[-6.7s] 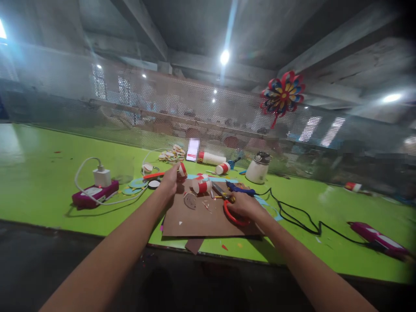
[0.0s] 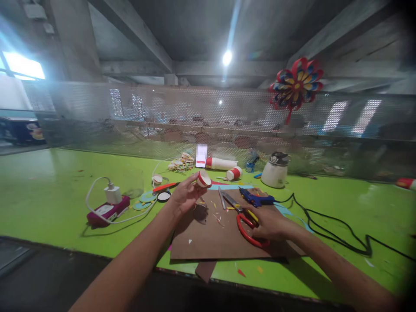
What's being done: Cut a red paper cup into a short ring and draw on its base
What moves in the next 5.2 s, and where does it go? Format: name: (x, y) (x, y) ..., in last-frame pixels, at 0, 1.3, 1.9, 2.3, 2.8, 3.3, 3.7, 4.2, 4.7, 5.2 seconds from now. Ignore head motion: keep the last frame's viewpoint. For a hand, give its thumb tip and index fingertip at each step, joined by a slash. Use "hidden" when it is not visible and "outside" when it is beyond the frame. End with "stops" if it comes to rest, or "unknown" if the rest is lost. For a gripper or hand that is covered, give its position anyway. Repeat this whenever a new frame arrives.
scissors with red and yellow handles: (242, 216) (245, 201) (238, 204) stops
left hand: (200, 174)/(203, 175) (208, 178)/(208, 171) (215, 183)/(212, 173) (214, 183)/(210, 172) (211, 179)/(210, 173) (211, 179)/(210, 173) (212, 180)/(207, 171) (215, 183)/(209, 172) (216, 186)/(210, 172) (212, 179)/(211, 171)
right hand: (255, 230)/(242, 209) (240, 207)/(237, 197) (232, 213)/(232, 202) (234, 213)/(233, 201) (233, 213)/(232, 203) (236, 212)/(232, 204) (233, 210)/(232, 208) (233, 210)/(232, 205) (233, 212)/(232, 212) (234, 212)/(234, 212)

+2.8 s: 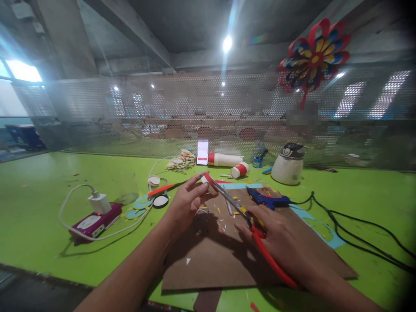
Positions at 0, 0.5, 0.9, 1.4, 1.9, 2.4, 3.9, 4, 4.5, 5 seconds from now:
left hand: (211, 183)/(210, 174) (211, 183)/(210, 174) (211, 185)/(206, 172) (216, 188)/(209, 172) (217, 192)/(210, 174) (212, 183)/(211, 173) (216, 187)/(209, 174) stops
right hand: (241, 224)/(239, 209) (244, 223)/(239, 211) (240, 221)/(239, 216) (241, 221)/(239, 212) (240, 225)/(239, 223) (242, 224)/(241, 222) (245, 226)/(238, 219) (245, 224)/(238, 217) (245, 223)/(239, 213) (245, 228)/(239, 221)

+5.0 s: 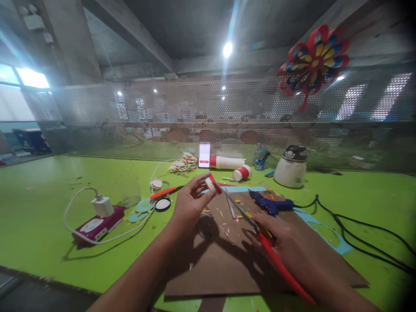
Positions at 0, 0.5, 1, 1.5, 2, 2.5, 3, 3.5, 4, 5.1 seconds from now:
right hand: (249, 232)/(243, 225) (251, 234)/(242, 220) (252, 233)/(246, 230) (256, 234)/(246, 227) (256, 236)/(244, 224) (259, 235)/(246, 223) (259, 237)/(245, 218) (259, 236)/(245, 223) (260, 236)/(245, 221) (260, 238)/(247, 234)

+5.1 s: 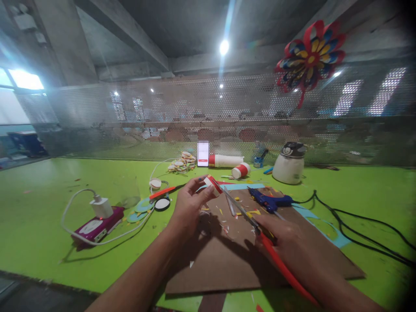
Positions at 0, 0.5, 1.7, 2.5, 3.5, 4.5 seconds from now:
left hand: (215, 186)/(210, 179) (212, 183)/(209, 178) (209, 180)/(208, 176) (213, 183)/(209, 178) stops

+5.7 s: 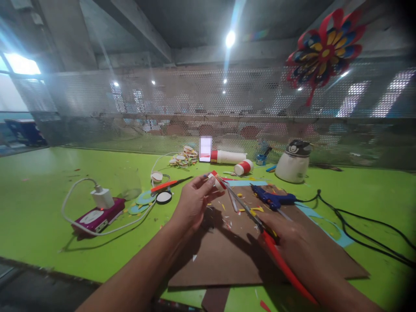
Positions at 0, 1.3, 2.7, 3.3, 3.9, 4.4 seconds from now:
right hand: (263, 230)/(249, 226) (263, 230)/(252, 228) (264, 233)/(249, 226) (264, 231)/(250, 227) (260, 231)/(246, 222) (259, 232)/(243, 217)

